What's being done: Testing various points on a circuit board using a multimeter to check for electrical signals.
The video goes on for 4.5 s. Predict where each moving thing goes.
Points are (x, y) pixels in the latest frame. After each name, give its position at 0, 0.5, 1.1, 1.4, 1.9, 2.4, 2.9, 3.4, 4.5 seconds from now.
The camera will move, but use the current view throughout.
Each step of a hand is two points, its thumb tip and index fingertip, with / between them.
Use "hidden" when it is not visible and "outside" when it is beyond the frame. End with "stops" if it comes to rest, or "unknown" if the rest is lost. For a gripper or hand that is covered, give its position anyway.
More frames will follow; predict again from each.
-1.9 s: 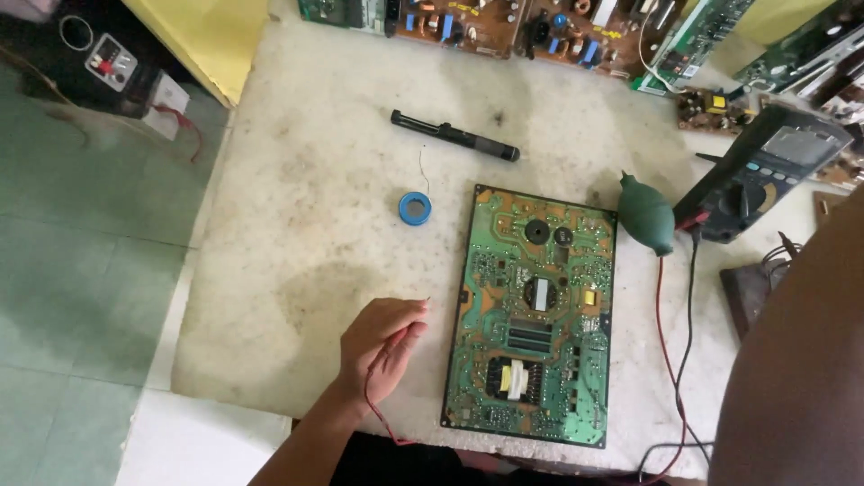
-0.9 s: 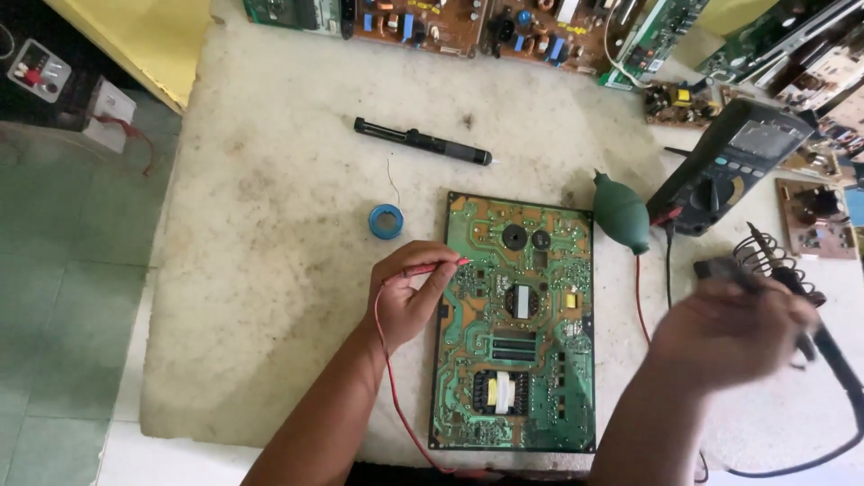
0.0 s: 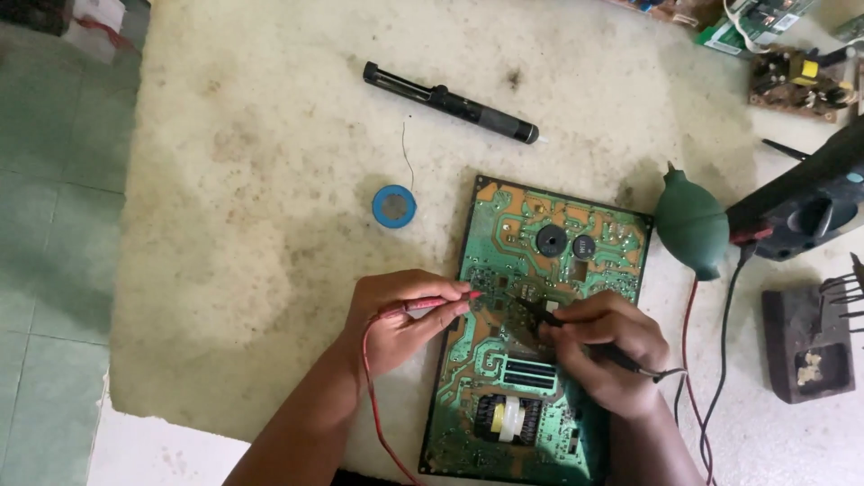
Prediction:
right hand: (553, 336)/(573, 344) (544, 338)/(566, 344) (540, 328)/(550, 337) (540, 328)/(551, 337) (541, 326)/(551, 335) (541, 326)/(550, 338) (546, 333)/(558, 341) stops

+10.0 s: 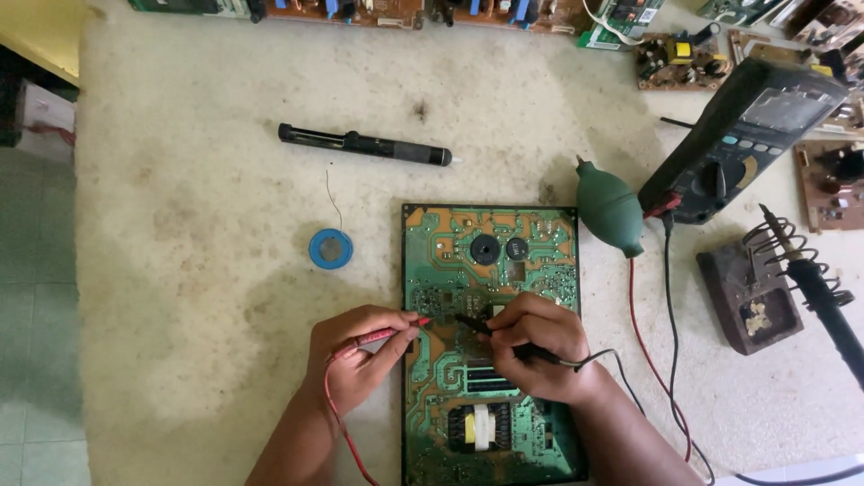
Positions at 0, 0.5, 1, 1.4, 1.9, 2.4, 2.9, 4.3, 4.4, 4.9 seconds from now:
left hand: (415, 333)/(411, 327) (414, 333)/(409, 326) (411, 333)/(406, 326) (407, 329)/(400, 329) (404, 326)/(398, 326) (402, 329)/(396, 328) (400, 326)/(394, 324) (400, 331)/(394, 332) stops

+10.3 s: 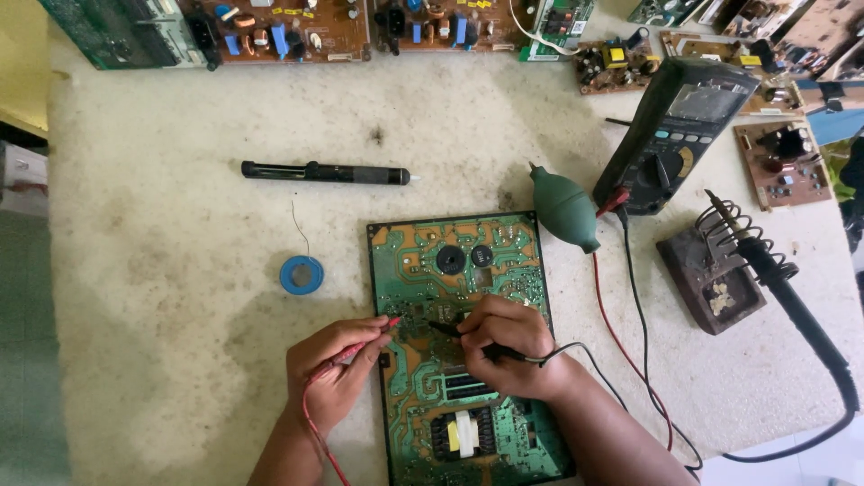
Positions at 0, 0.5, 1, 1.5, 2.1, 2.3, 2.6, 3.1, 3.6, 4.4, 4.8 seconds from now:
black multimeter probe: (483, 346) (483, 346) (484, 344) (503, 339) (485, 326) (477, 327) stops
left hand: (388, 344)/(378, 338) (388, 345)/(380, 337) (388, 343)/(379, 335) (388, 343)/(379, 333) (387, 335)/(379, 336) (386, 335)/(378, 336) (387, 337)/(379, 337) (386, 336)/(380, 336) (374, 329)/(363, 329) stops
right hand: (461, 341)/(474, 348) (461, 340)/(475, 348) (462, 341)/(475, 349) (483, 346)/(487, 344) (461, 334)/(467, 329) (452, 334)/(456, 330) stops

